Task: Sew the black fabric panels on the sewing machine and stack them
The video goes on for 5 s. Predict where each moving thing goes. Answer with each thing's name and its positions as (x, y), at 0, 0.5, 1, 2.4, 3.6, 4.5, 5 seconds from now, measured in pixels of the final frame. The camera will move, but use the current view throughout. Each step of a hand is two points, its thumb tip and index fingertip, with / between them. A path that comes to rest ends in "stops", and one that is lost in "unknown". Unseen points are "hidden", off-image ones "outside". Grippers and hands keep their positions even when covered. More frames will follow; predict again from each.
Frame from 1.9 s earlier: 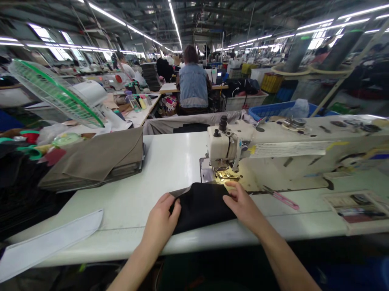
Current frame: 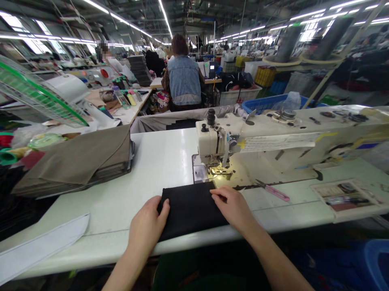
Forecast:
black fabric panel with olive reverse: (191, 209) (190, 209) (191, 212) (186, 202) (184, 190) (180, 161) (180, 161)
left hand: (166, 200)/(163, 209) (167, 199)/(164, 208) (163, 201)/(163, 208) (210, 208)/(208, 184) (204, 212)/(214, 200) (201, 180)/(207, 171) (201, 180)/(206, 170)
right hand: (215, 195)/(209, 194) (215, 194)/(209, 194) (214, 197)/(210, 197) (214, 200)/(208, 190) (216, 208)/(210, 197) (212, 187)/(210, 181) (215, 191)/(211, 184)

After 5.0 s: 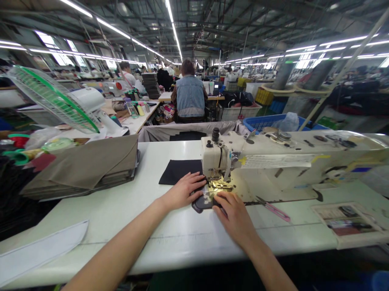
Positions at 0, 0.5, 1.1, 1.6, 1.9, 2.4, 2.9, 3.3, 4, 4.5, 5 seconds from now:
black fabric panel with olive reverse: (184, 172) (175, 179) (184, 204) (187, 208) (188, 205) (187, 203) (187, 188) (184, 173) (181, 172) (177, 158) (177, 158)
left hand: (203, 193)/(208, 183) (186, 191)/(194, 182) (173, 203)/(187, 190) (203, 214)/(208, 196) (204, 211)/(209, 193) (201, 221)/(213, 207) (200, 217)/(211, 204) (200, 193)/(208, 186) (200, 194)/(207, 184) (191, 189)/(188, 181) (117, 166)/(115, 165)
right hand: (216, 205)/(213, 198) (219, 210)/(217, 205) (215, 211)/(211, 200) (214, 215)/(210, 204) (214, 211)/(210, 200) (218, 223)/(213, 213) (214, 210)/(211, 205) (212, 198)/(210, 193) (216, 208)/(213, 200) (216, 212)/(214, 202) (216, 214)/(215, 203)

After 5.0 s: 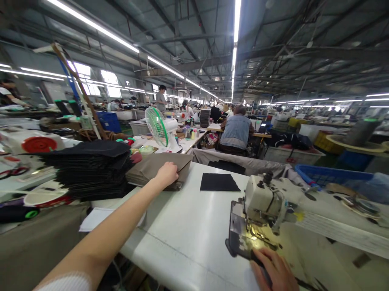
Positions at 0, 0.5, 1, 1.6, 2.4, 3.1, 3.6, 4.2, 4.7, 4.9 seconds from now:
black fabric panel with olive reverse: (160, 167) (159, 165) (162, 165) (163, 164) (227, 283) (225, 249) (223, 250) (222, 251) stops
left hand: (177, 172)/(175, 171) (178, 173)/(178, 167) (175, 173)/(174, 173) (162, 173)/(166, 173) outside/(216, 289) (207, 226)/(204, 231) (205, 226)/(201, 230) (204, 222)/(201, 227) (201, 223)/(200, 227) (202, 224)/(200, 223)
right hand: (252, 265)/(253, 250) (254, 263)/(253, 252) (256, 260)/(253, 252) (256, 261)/(253, 251) outside (253, 255)/(251, 245) (253, 253)/(246, 247) (252, 253)/(246, 249) stops

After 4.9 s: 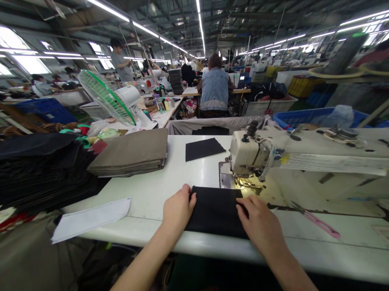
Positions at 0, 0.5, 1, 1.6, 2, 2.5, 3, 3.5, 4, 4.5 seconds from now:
black fabric panel with olive reverse: (216, 210) (216, 211) (210, 198) (210, 193) (211, 191) (210, 176) (208, 165) (207, 165) (195, 175) (209, 195)
left hand: (192, 194)/(191, 193) (215, 214)/(213, 192) (234, 215)/(238, 190) (234, 210)/(239, 187) (232, 217)/(244, 202) (230, 207)/(241, 197) (228, 187)/(235, 178) (228, 186)/(232, 173) (207, 176)/(212, 174) (207, 198)/(214, 191)
right hand: (241, 204)/(235, 200) (230, 212)/(226, 198) (241, 206)/(235, 197) (241, 203)/(235, 193) (244, 214)/(238, 204) (242, 201)/(238, 195) (240, 197)/(238, 191) (241, 202)/(239, 194) (244, 206)/(240, 200) (234, 200)/(228, 192)

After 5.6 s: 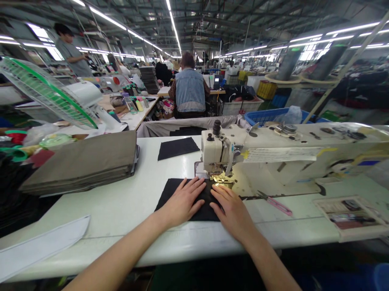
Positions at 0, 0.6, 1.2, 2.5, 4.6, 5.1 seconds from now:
black fabric panel with olive reverse: (187, 199) (184, 196) (183, 179) (183, 167) (178, 152) (178, 152)
black fabric panel with olive reverse: (87, 158) (87, 158) (87, 158) (87, 158) (160, 186) (185, 195)
left hand: (203, 202)/(208, 185) (201, 214)/(215, 202) (202, 205)/(212, 195) (201, 186)/(208, 178) (170, 209)/(172, 211) (186, 216)/(186, 216)
right hand: (213, 202)/(209, 191) (217, 218)/(211, 206) (214, 202)/(210, 196) (217, 200)/(212, 193) unknown

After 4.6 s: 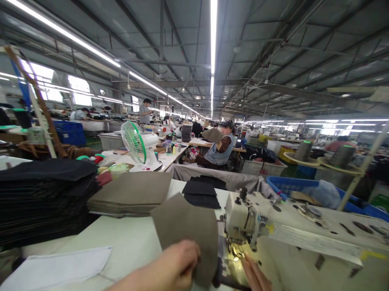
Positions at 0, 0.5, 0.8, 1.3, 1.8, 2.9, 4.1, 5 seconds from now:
black fabric panel with olive reverse: (187, 234) (206, 257) (212, 268) outside (220, 280) (217, 282) (215, 286) (205, 265)
left hand: (190, 269)/(193, 272) (203, 289)/(204, 290) outside outside (200, 258)/(197, 263) (200, 261)/(195, 266) (201, 269)/(213, 264) (229, 289)/(233, 258)

